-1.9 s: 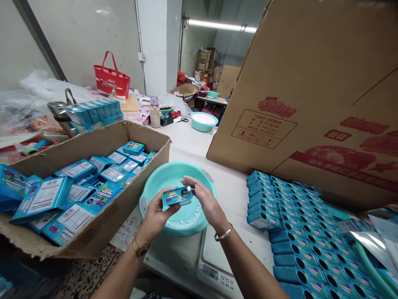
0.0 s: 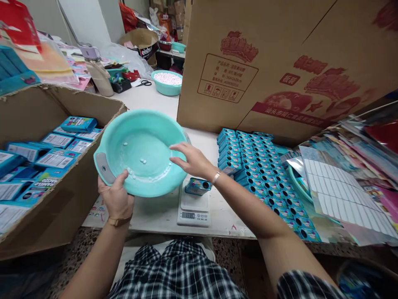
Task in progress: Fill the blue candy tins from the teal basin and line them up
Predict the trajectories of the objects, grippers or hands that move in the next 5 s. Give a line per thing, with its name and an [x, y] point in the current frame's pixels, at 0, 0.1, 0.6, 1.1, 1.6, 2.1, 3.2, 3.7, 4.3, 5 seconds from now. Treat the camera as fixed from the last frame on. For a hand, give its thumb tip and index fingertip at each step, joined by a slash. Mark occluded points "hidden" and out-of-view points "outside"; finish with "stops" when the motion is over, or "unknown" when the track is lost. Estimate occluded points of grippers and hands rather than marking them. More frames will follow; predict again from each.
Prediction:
teal plastic basin: [143, 153] [142, 147] [132, 140] [141, 143] [133, 146] [135, 151] [134, 155] [130, 152] [131, 153] [134, 154]
handful of small white candies: [148, 176] [148, 176] [137, 171] hidden hidden hidden [144, 177] hidden hidden [146, 168]
left hand: [127, 169]/[108, 161] [125, 165]/[107, 158] [110, 161]/[98, 155] [122, 156]/[114, 148] [101, 154]/[93, 147] [96, 157]/[87, 152] [101, 163]/[93, 156] [98, 159]/[88, 152] [99, 161]/[87, 154] [99, 163]/[91, 156]
right hand: [172, 159]/[168, 149] [158, 151]/[157, 140] [140, 169]/[139, 170] [139, 166]/[142, 167] [118, 174]/[120, 175] [127, 182]/[139, 187] [158, 169]/[159, 168] [142, 174]/[150, 173] [112, 178]/[117, 182] [153, 156]/[158, 160]

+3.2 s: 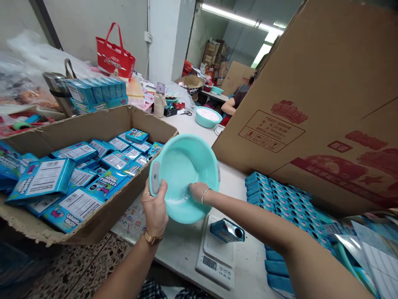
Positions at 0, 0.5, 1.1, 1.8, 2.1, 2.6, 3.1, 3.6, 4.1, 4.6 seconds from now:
teal plastic basin: [185, 178] [184, 175] [183, 176] [185, 177] [186, 176] [187, 179] [184, 169] [189, 168] stops
handful of small white candies: [180, 199] hidden hidden [187, 192] [186, 194] [183, 197] [274, 192] [290, 230] [281, 229] [270, 230]
left hand: [166, 179]/[157, 170] [167, 176]/[158, 166] [165, 177]/[155, 167] [165, 179]/[157, 169] [169, 178]/[160, 169] [169, 178]/[161, 169] [170, 170]/[163, 166] [187, 192]/[168, 179] [243, 239]/[243, 216] [243, 237]/[244, 227]
right hand: [190, 193]/[190, 192] [177, 195]/[182, 195] [156, 190]/[157, 196] [191, 180]/[193, 185] unknown

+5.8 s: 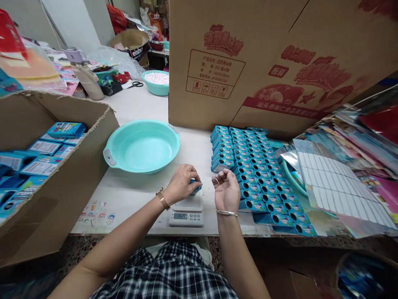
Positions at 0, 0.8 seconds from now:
right hand: [229, 171]/[227, 172] [239, 174]/[235, 174]

